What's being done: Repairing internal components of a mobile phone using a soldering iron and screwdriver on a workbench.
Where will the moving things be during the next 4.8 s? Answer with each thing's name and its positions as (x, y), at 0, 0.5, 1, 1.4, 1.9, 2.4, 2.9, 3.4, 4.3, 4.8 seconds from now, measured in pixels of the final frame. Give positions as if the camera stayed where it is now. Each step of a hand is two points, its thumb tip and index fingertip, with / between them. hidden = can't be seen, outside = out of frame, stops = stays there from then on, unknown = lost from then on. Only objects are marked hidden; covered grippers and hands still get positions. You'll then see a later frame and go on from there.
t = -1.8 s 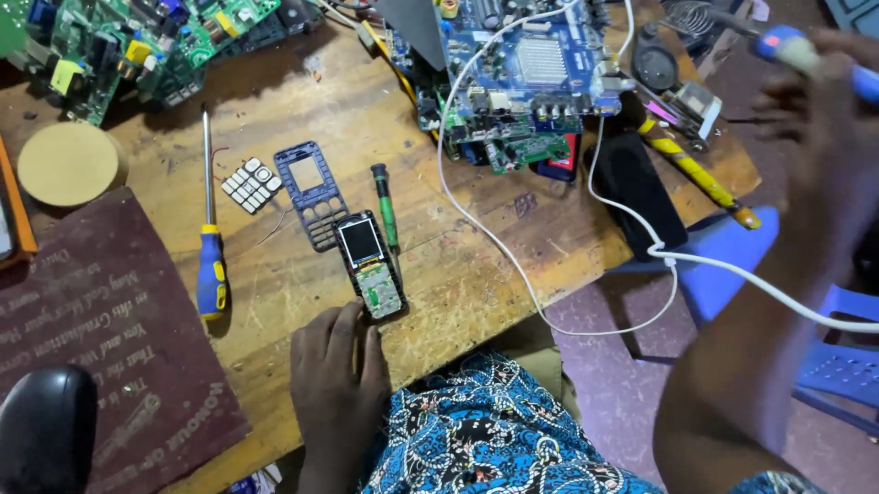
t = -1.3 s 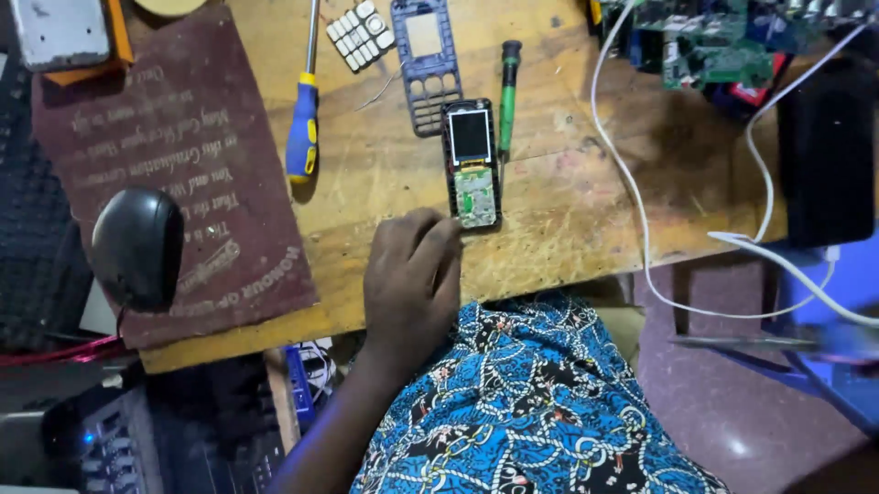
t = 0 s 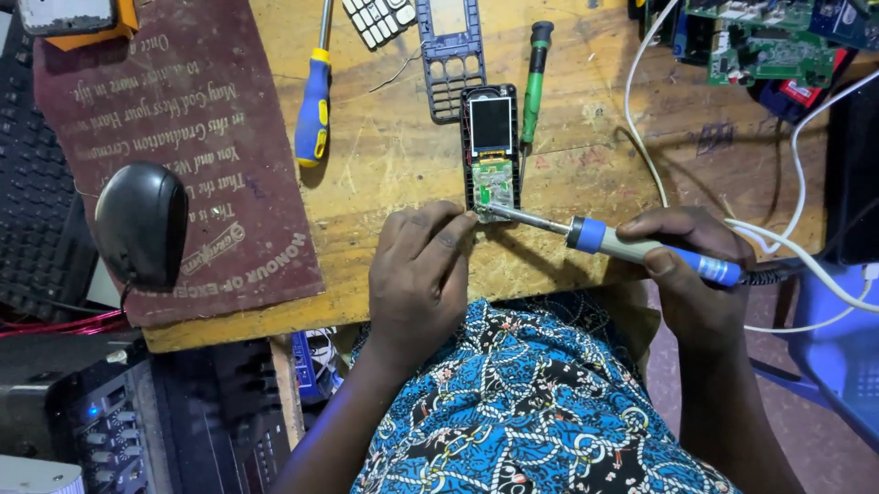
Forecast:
blue and grey soldering iron: (625, 244) (632, 239) (641, 230) (634, 225) (631, 227) (626, 229) (635, 228) (634, 227) outside outside
right hand: (653, 254)/(633, 232) (649, 264)/(643, 236) (644, 244)/(662, 221) (646, 232)/(658, 212) (642, 236)/(654, 216) (633, 239)/(651, 220) (638, 241)/(656, 218) (642, 241)/(658, 215) unknown

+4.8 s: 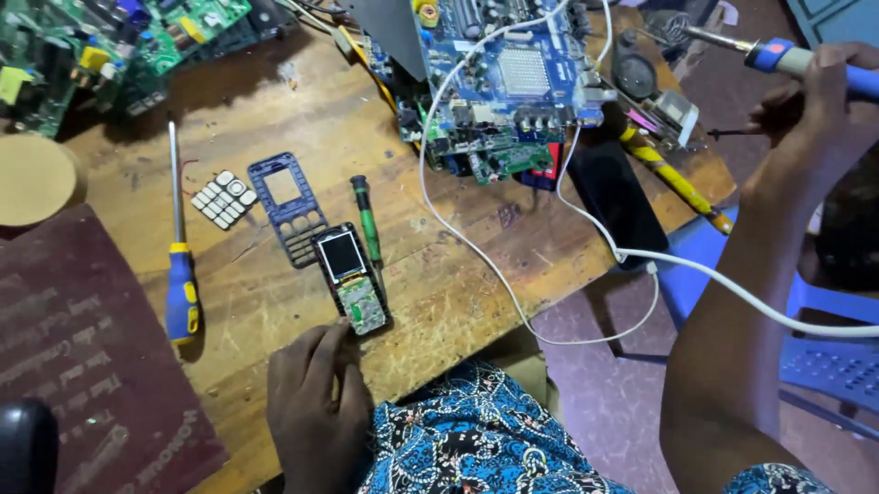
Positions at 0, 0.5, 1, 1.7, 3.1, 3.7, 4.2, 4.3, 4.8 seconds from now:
blue and grey soldering iron: (797, 60) (725, 53) hidden hidden hidden hidden hidden hidden hidden
opened mobile phone with exposed circuit board: (352, 280) (352, 280) (351, 280) (320, 263) (354, 244) (355, 242) (350, 244) stops
small green and black screwdriver: (369, 231) (369, 231) (369, 231) (356, 225) (410, 210) (409, 209) (408, 211) (408, 212) (415, 210)
left hand: (351, 359)/(346, 323) (350, 348)/(344, 321) (383, 307)/(315, 269) (332, 288)/(295, 242) (343, 277)/(325, 234) (343, 276)/(326, 230) (339, 272)/(321, 254) (340, 272)/(326, 261) (327, 275)/(323, 255)
right hand: (823, 62)/(815, 66) (680, 79)/(688, 79) (527, 371)/(492, 361) (354, 249)/(351, 219) (374, 228)/(374, 221) (372, 225)/(372, 221) (371, 230)/(371, 226) (370, 229)/(370, 226) (378, 226)/(375, 226)

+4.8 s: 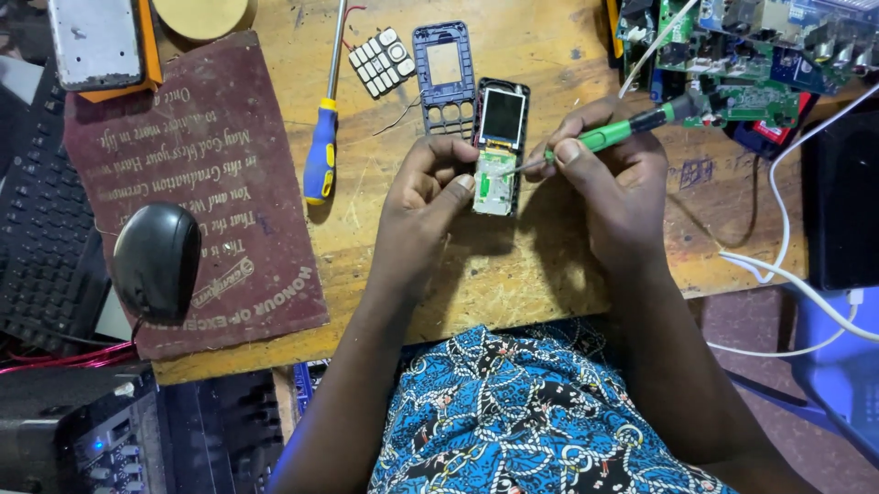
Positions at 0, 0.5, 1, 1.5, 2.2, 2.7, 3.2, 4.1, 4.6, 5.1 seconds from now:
opened mobile phone with exposed circuit board: (499, 148) (485, 125) (475, 116) stops
small green and black screwdriver: (604, 136) (613, 190) (585, 203) (587, 205) (578, 211) (590, 197) stops
left hand: (470, 182)/(474, 159) (471, 171)/(464, 146) (466, 160)/(452, 142) (471, 162)/(456, 141) (475, 164)/(459, 145) (473, 162)/(452, 142) (469, 160)/(456, 141) stops
right hand: (557, 143)/(552, 142) (554, 179)/(560, 172) (537, 189)/(547, 179) (537, 192)/(547, 184) (527, 191)/(535, 186) (547, 181)/(553, 176) (538, 184)/(547, 176) (537, 181)/(541, 177) (548, 175)/(551, 172) (541, 181)/(547, 178)

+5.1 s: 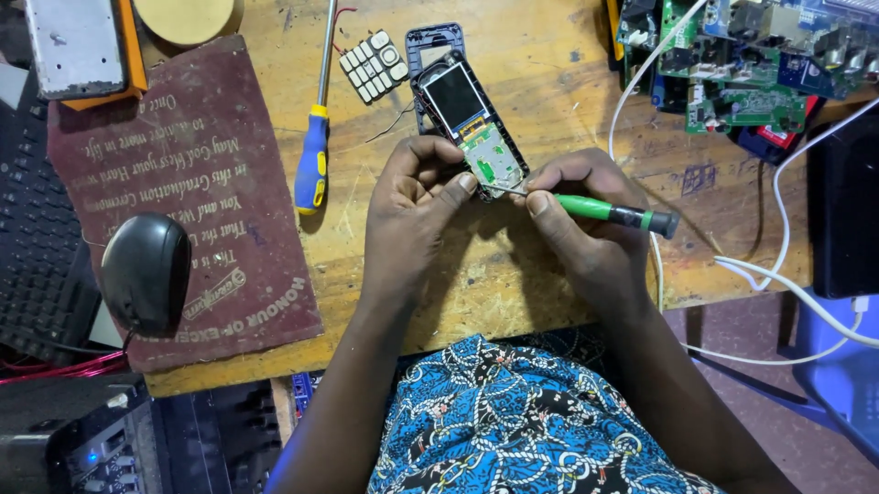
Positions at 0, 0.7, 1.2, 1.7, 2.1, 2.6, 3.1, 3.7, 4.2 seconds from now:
opened mobile phone with exposed circuit board: (472, 126) (471, 126) (470, 124) (473, 124) (474, 134) (476, 132) (476, 130) (497, 155) (500, 163)
small green and black screwdriver: (584, 206) (585, 209) (586, 208) (577, 214) (599, 202) (591, 202) (587, 207) (596, 181) (605, 187)
left hand: (468, 171)/(452, 154) (469, 169)/(453, 152) (469, 170)/(452, 154) (468, 168)/(453, 153) (471, 170)/(454, 152) (472, 174)/(457, 155) (468, 173)/(454, 156) (488, 198)/(472, 174) (491, 198)/(465, 154)
right hand: (537, 191)/(544, 187) (544, 189)/(548, 184) (541, 189)/(546, 186) (534, 195)/(543, 192) (553, 185)/(559, 184) (544, 186)/(550, 181) (543, 189)/(549, 184) (561, 159)/(555, 141) (559, 164)/(556, 145)

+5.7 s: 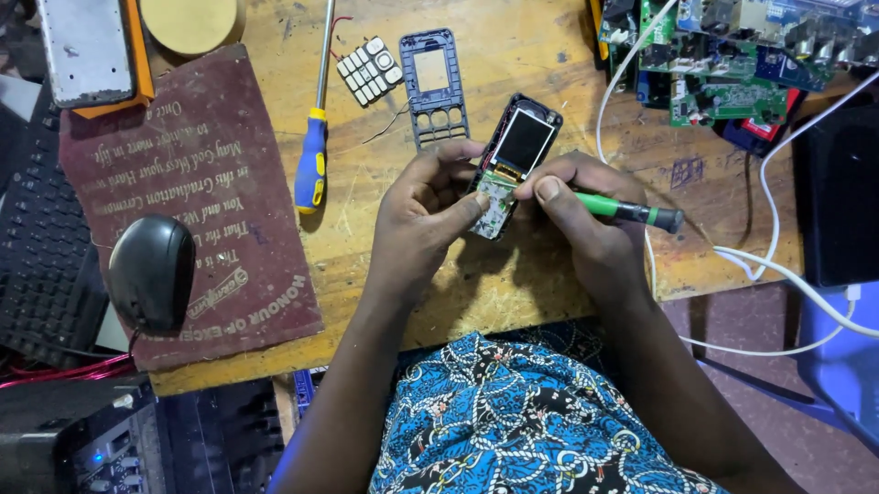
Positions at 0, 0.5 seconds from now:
left hand: (490, 199)/(481, 149) (485, 196)/(478, 186)

